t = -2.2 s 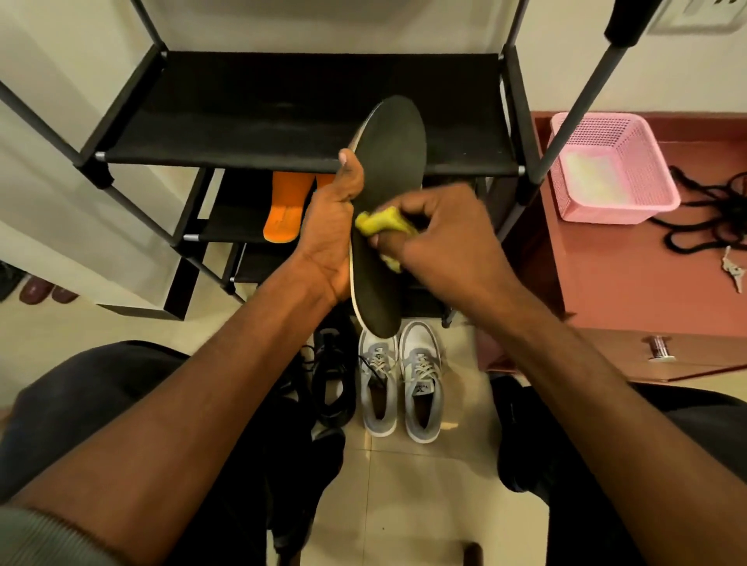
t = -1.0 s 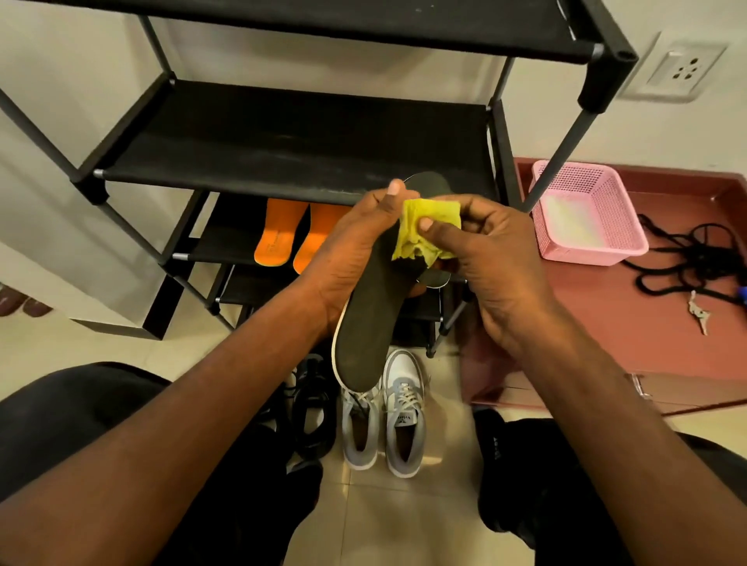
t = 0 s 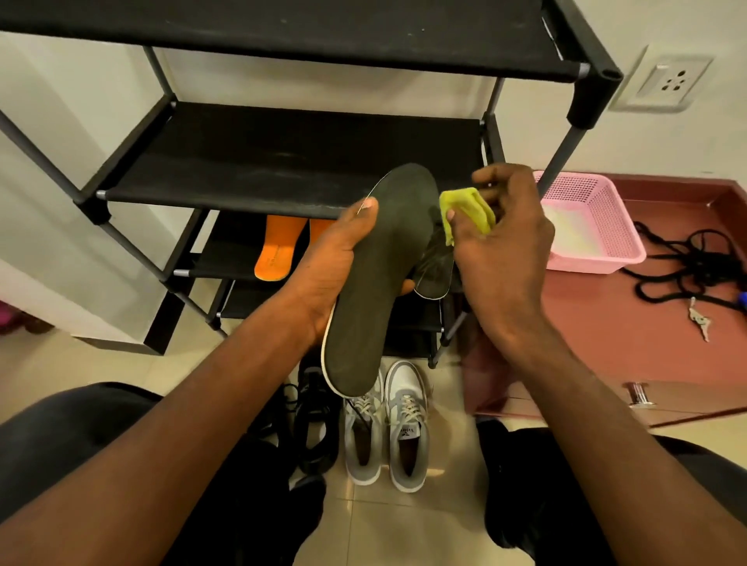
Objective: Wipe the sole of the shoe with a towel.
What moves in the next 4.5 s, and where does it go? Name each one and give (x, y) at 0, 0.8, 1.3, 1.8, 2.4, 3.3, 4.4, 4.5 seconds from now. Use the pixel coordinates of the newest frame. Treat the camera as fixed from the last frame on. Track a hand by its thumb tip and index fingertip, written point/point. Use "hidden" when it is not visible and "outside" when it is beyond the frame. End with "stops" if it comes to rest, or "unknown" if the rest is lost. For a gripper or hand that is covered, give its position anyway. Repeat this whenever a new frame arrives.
plain dark insole: (376, 278) (368, 307) (361, 296) (363, 299) (374, 304) (362, 285) (358, 191) (352, 196)
small yellow cloth: (466, 211) (397, 238) (379, 243) (393, 241) (436, 180) (410, 227) (362, 286) (352, 287)
left hand: (380, 205)/(396, 207) (366, 209)/(419, 229) (354, 199)/(399, 216) (363, 199)/(408, 216) (388, 198)/(432, 217) (353, 200)/(400, 219) (308, 181)/(376, 198) (306, 181)/(375, 200)
right hand: (452, 210)/(476, 181) (388, 246)/(388, 225) (370, 251)/(369, 226) (386, 242)/(388, 219) (426, 182)/(436, 162) (410, 230)/(409, 213) (355, 290)/(344, 274) (343, 290)/(333, 273)

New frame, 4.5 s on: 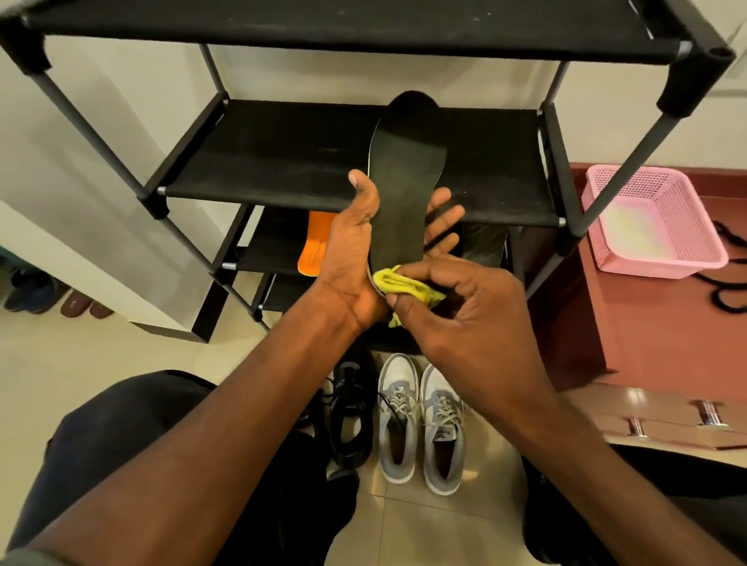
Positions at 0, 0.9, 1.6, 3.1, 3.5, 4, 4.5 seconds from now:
plain dark insole: (403, 193) (460, 226) (486, 278) (508, 317) (444, 377) (364, 362) (393, 337)
small yellow cloth: (405, 288) (415, 299) (466, 230) (440, 247) (464, 233) (461, 339) (441, 341)
left hand: (358, 178)/(426, 197) (388, 198)/(414, 184) (453, 209)/(473, 235) (419, 201)/(482, 238) (409, 239)/(450, 259) (359, 280)/(365, 285) (393, 281)/(399, 283)
right hand: (396, 291)/(387, 273) (405, 300)/(399, 288) (449, 232)/(446, 224) (440, 260)/(437, 226) (473, 243)/(461, 225) (454, 320)/(451, 330) (409, 325)/(420, 330)

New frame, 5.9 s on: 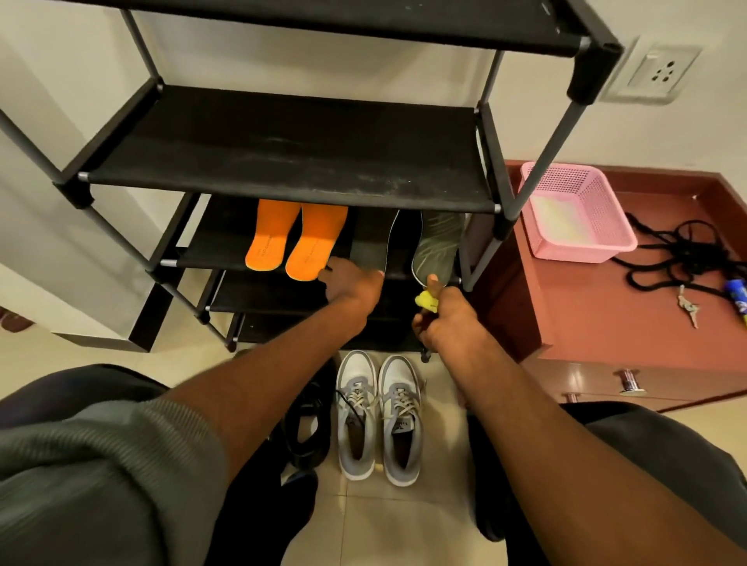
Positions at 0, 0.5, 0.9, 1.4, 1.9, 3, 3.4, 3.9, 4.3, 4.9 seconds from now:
plain dark insole: (371, 242) (387, 247) (387, 247) hidden hidden hidden hidden hidden hidden hidden
dark insole with chalk marks: (437, 244) (391, 290) (415, 359) (406, 333) (421, 328) (432, 315) (428, 310) (422, 312) (421, 293) (436, 276)
small yellow cloth: (427, 302) (425, 366) (446, 307) (445, 286) (407, 265) (461, 213) (437, 220) (461, 205) (409, 227) (426, 175)
left hand: (386, 269)/(343, 268) (391, 278)/(388, 282) (407, 334)/(416, 319) (401, 259)/(422, 275) (372, 211)/(438, 243) (398, 196)/(463, 228) (404, 191)/(467, 228) (414, 185)/(475, 235) (400, 160)/(470, 199) (408, 169)/(456, 184)
right hand: (421, 277)/(421, 291) (395, 341)/(417, 350) (419, 277)/(441, 290) (421, 262)/(431, 265) (405, 257)/(419, 226) (452, 216)/(468, 202) (449, 224)/(443, 201) (462, 207)/(465, 183) (413, 230)/(414, 208) (431, 169)/(433, 158)

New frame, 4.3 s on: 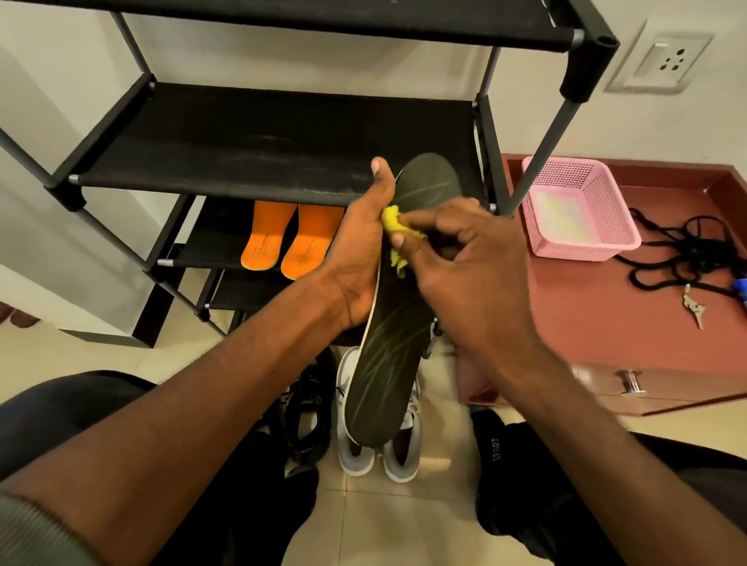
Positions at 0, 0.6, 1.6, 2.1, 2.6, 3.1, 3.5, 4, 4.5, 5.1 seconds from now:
dark insole with chalk marks: (400, 306) (409, 291) (404, 290) (386, 296) (418, 303) (404, 297) (392, 289) (412, 289) (370, 305) (379, 308)
small yellow cloth: (397, 231) (415, 178) (425, 185) (372, 220) (459, 182) (399, 208) (383, 207) (464, 176) (432, 197) (423, 218)
left hand: (388, 162)/(461, 202) (396, 172)/(447, 185) (384, 181)/(438, 192) (372, 170)/(421, 193) (409, 201)/(450, 212) (382, 180)/(439, 207) (367, 163)/(430, 197) (417, 170)/(448, 184) (384, 194)/(417, 172) (407, 200)/(412, 208)
right hand: (401, 234)/(402, 212) (419, 172)/(422, 159) (429, 178)/(432, 174) (379, 229)/(378, 215) (461, 172)/(464, 172) (405, 210)/(406, 196) (382, 214)/(389, 198) (463, 174)/(471, 160) (440, 192)/(432, 170) (439, 194)/(435, 185)

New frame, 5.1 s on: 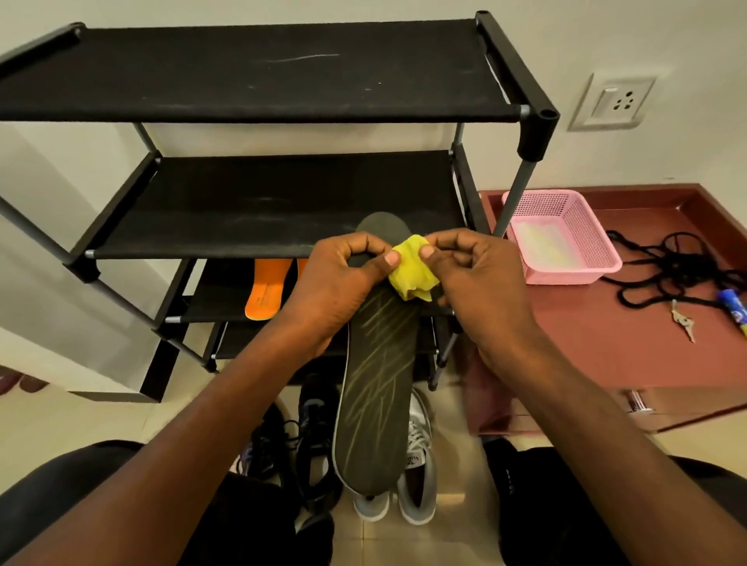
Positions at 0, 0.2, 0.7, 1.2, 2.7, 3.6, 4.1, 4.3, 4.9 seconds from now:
dark insole with chalk marks: (379, 354) (374, 353) (376, 351) (360, 339) (383, 359) (367, 352) (367, 355) (364, 355) (364, 345)
small yellow cloth: (412, 267) (414, 262) (452, 245) (364, 274) (426, 231) (383, 279) (414, 249) (416, 248) (424, 251)
left hand: (396, 253)/(401, 259) (389, 253)/(398, 257) (370, 258)/(378, 210) (359, 244)/(401, 262) (387, 258)/(433, 281) (359, 251)/(411, 263) (368, 235)/(392, 223) (372, 234)/(396, 233) (367, 233)/(393, 225)
right hand: (424, 245)/(420, 238) (441, 237)/(431, 235) (449, 245)/(465, 207) (371, 289)/(362, 265) (435, 242)/(428, 222) (394, 295)/(383, 276) (423, 247)/(425, 221) (428, 251)/(437, 225) (428, 241)/(429, 225)

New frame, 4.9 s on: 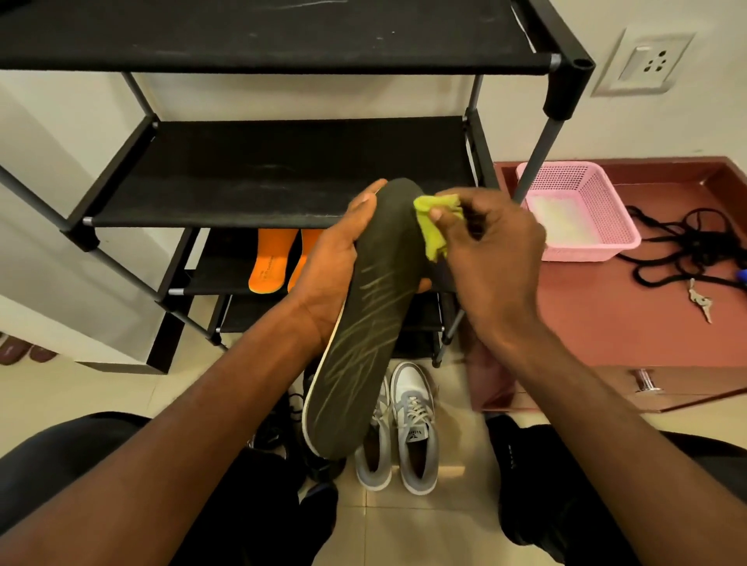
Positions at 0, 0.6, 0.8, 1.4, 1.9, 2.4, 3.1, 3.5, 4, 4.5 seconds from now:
dark insole with chalk marks: (370, 319) (366, 312) (384, 317) (359, 316) (366, 307) (364, 304) (364, 311) (367, 310) (355, 300) (375, 297)
small yellow cloth: (435, 221) (364, 262) (397, 233) (352, 284) (393, 232) (392, 246) (399, 224) (390, 230) (442, 222) (396, 229)
left hand: (375, 200)/(403, 192) (348, 201)/(390, 211) (379, 217)/(422, 229) (338, 205)/(382, 216) (343, 200)/(399, 216) (333, 195)/(392, 214) (351, 200)/(406, 212) (347, 192)/(409, 214) (333, 190)/(396, 216) (349, 189)/(411, 212)
right hand: (440, 210)/(441, 192) (359, 271)/(357, 246) (393, 232)/(396, 210) (347, 284)/(346, 261) (397, 238)/(391, 219) (399, 251)/(389, 235) (410, 231)/(397, 211) (398, 238)/(384, 215) (433, 219)/(435, 200) (395, 237)/(388, 212)

